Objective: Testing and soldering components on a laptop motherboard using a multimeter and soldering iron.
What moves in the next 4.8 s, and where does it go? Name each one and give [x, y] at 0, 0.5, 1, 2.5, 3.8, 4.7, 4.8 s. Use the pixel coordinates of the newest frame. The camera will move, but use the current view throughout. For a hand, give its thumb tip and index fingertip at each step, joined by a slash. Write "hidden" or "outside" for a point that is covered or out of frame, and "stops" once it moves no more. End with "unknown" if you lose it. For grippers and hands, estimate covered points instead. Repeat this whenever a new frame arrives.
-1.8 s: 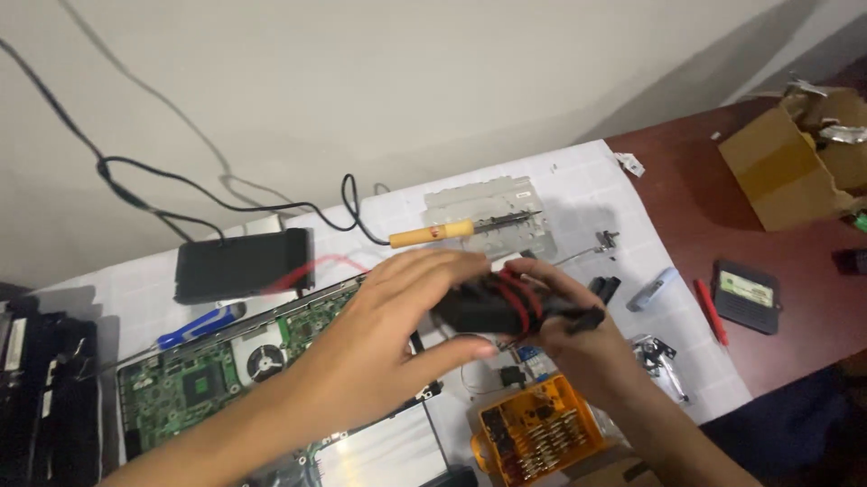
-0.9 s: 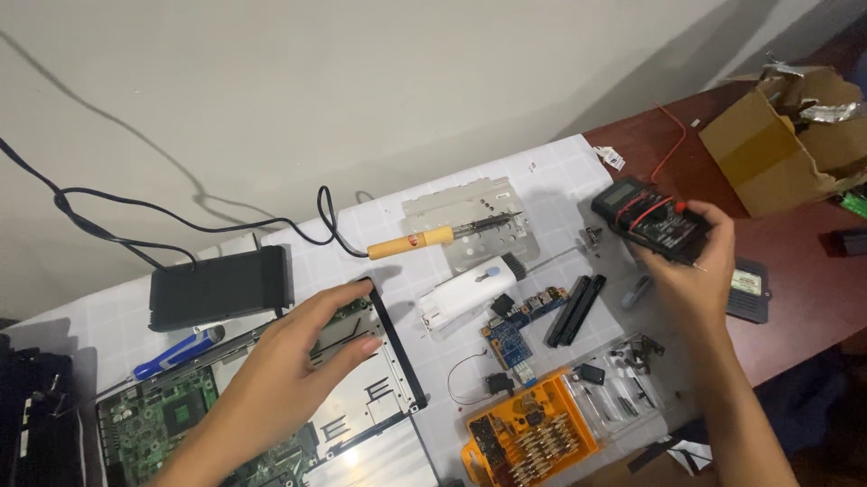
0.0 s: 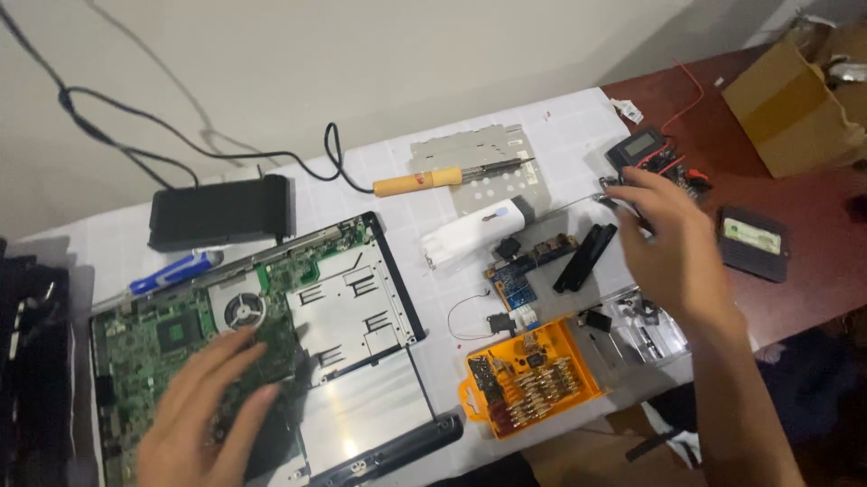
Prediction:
soldering iron with wooden handle: [454, 174] [454, 174] [457, 181] [407, 366] outside outside outside
left hand: [272, 391]/[263, 347] [240, 422]/[222, 394] [429, 206]/[413, 180] [300, 486]/[309, 407] [338, 336]/[319, 273] outside outside
right hand: [629, 213]/[607, 192] [600, 174]/[581, 161] [616, 192]/[606, 169] [385, 372]/[343, 364] [486, 22]/outside outside outside

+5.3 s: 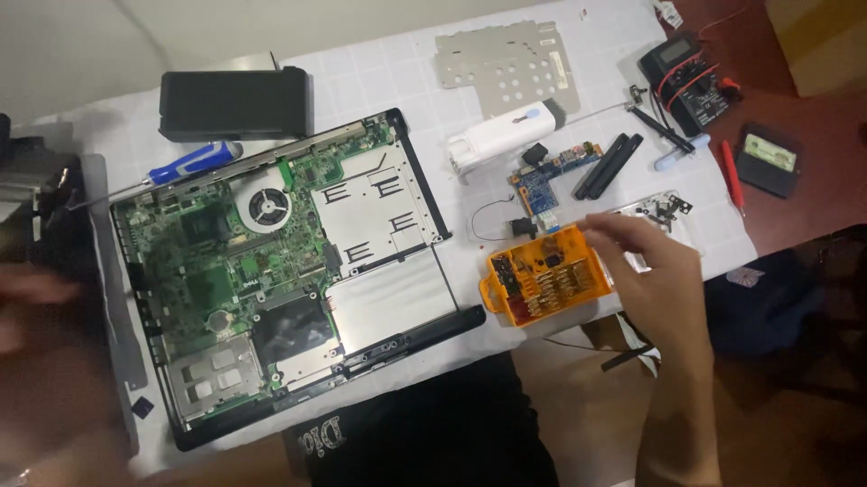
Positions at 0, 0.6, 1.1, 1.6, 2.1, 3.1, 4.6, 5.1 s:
soldering iron with wooden handle: [46, 273] [110, 298] [123, 293] [137, 286] [120, 295] [137, 323] [54, 351] [29, 355]
small coil of solder wire: hidden hidden hidden [295, 194] [260, 200] [277, 196] [230, 185] [234, 195]
left hand: [37, 283]/[67, 252] [14, 332]/[68, 309] [39, 323]/[83, 300] [54, 318]/[95, 292] [42, 328]/[77, 308] [63, 332]/[91, 328] outside outside
right hand: [595, 235]/[588, 226] [552, 256]/[556, 251] [418, 196]/[411, 169] [298, 197]/[301, 186] [272, 200]/[265, 196] [284, 197]/[282, 192] [238, 181]/[230, 178] [251, 197]/[238, 188]

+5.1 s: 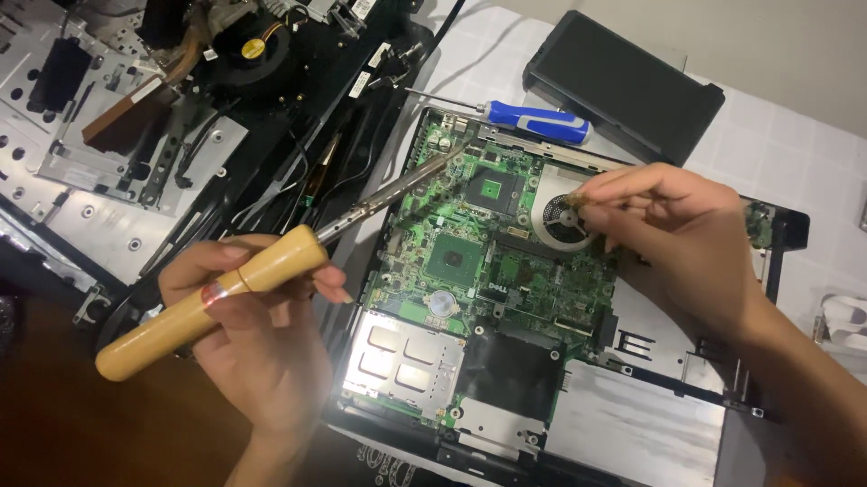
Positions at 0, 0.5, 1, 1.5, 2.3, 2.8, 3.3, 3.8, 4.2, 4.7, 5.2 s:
soldering iron with wooden handle: [309, 248] [321, 246] [362, 239] [514, 129] [509, 174] [517, 179] [525, 180] [533, 185] [533, 184] [544, 197] [552, 204]
small coil of solder wire: [573, 202] [581, 218] [657, 245] [663, 212] [690, 205] [688, 212] [654, 214] [651, 222] [645, 222] [645, 220] [638, 218]
left hand: [227, 296]/[237, 259] [240, 288]/[249, 254] [302, 243]/[306, 228] [457, 98]/[471, 113] [477, 141]/[468, 151] [484, 152]/[476, 153] [495, 156]/[486, 157] [504, 162]/[497, 163] [505, 164]/[496, 161] [515, 189]/[507, 171] [525, 203]/[517, 180]
right hand: [588, 217]/[589, 199] [598, 236]/[597, 220] [684, 258]/[669, 242] [668, 235]/[670, 221] [709, 215]/[705, 209] [704, 223]/[693, 210] [668, 232]/[661, 199] [667, 232]/[657, 203] [668, 230]/[653, 207] [669, 233]/[657, 205] [654, 247]/[658, 200]

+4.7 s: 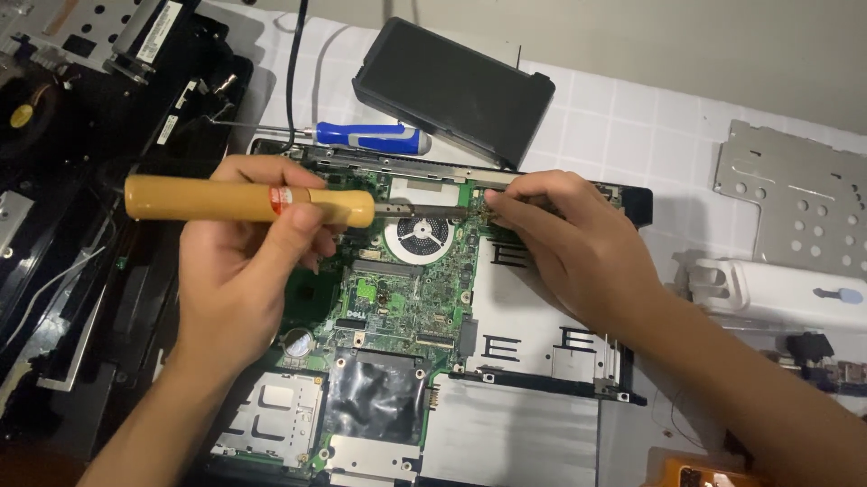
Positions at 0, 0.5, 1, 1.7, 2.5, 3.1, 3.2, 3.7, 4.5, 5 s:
soldering iron with wooden handle: [352, 208] [357, 214] [354, 215] [351, 214] [350, 213] [296, 239] [275, 240] [259, 191] [179, 296] [192, 261]
small coil of solder wire: [488, 210] [486, 208] [496, 204] [497, 205] [498, 204] [521, 182] [529, 180] [538, 201] [393, 333] [366, 333]
left hand: [310, 207]/[309, 188] [319, 220]/[316, 196] [314, 219]/[312, 197] [314, 216]/[313, 198] [313, 216]/[308, 194] [258, 206]/[268, 224] [228, 209]/[246, 214] [256, 224]/[246, 174] [176, 439]/[193, 401] [164, 420]/[245, 327]
right hand: [518, 219]/[490, 195] [511, 234]/[496, 188] [518, 210]/[498, 189] [516, 212]/[500, 193] [515, 213]/[500, 191] [536, 193]/[527, 176] [544, 188]/[535, 170] [552, 209]/[547, 180] [393, 365]/[426, 328] [375, 362]/[387, 338]

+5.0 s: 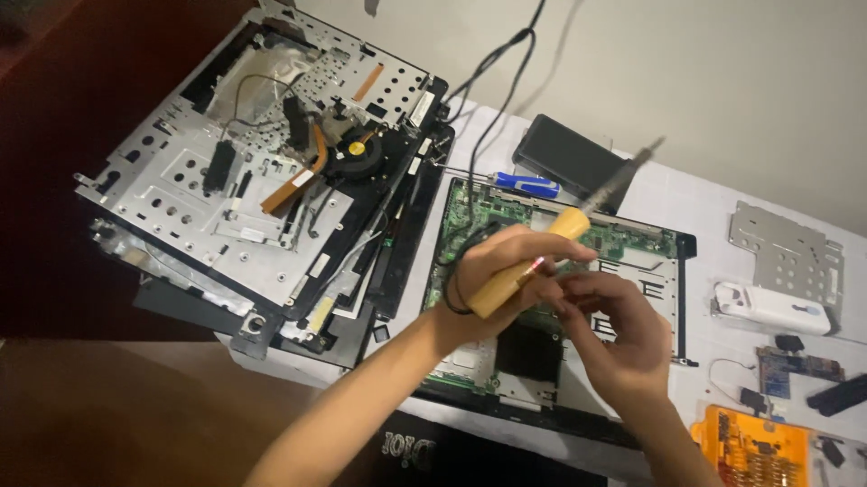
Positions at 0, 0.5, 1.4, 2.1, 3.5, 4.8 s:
soldering iron with wooden handle: [573, 223] [570, 216] [462, 214] [457, 271] [462, 269] [483, 274]
small coil of solder wire: [557, 288] [574, 279] [679, 305] [642, 305] [581, 274] [564, 278]
left hand: [553, 287]/[579, 255] [577, 289]/[575, 250] [438, 245]/[448, 226] [422, 269]/[432, 265] [435, 260]/[439, 259] [461, 262]/[460, 264]
right hand: [561, 305]/[572, 290] [575, 295]/[592, 282] [679, 319]/[689, 306] [642, 315]/[644, 303] [588, 283]/[580, 267] [580, 284]/[565, 268]

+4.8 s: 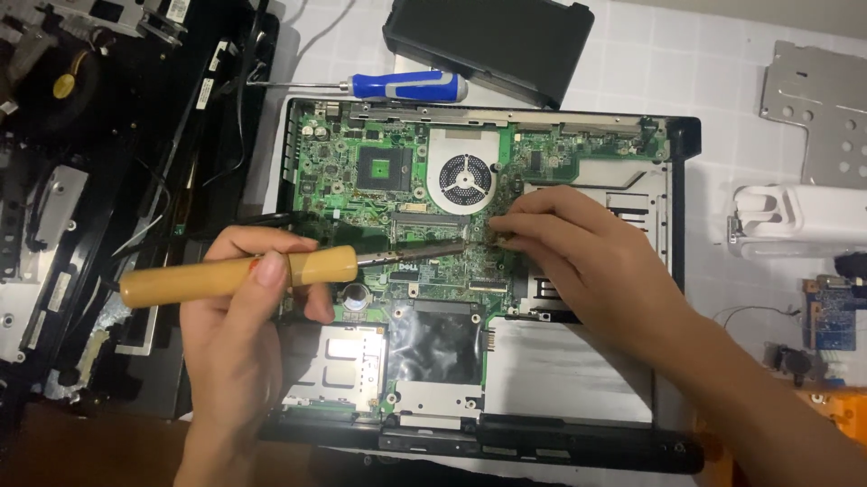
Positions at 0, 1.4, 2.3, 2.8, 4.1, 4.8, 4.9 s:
soldering iron with wooden handle: [339, 264] [346, 265] [344, 266] [347, 266] [364, 274] [289, 248] [278, 247]
small coil of solder wire: [494, 237] [501, 234] [501, 239] [502, 242] [557, 172] [515, 255] [509, 262]
left hand: [278, 259]/[301, 253] [287, 266]/[307, 252] [287, 264]/[306, 251] [289, 265]/[306, 252] [307, 281]/[329, 261] [194, 264]/[251, 243] [179, 263]/[243, 244]
right hand: [521, 242]/[495, 220] [526, 240]/[499, 219] [524, 242]/[497, 224] [524, 245]/[499, 226] [567, 186]/[560, 173] [524, 264]/[516, 266] [523, 271]/[512, 261]

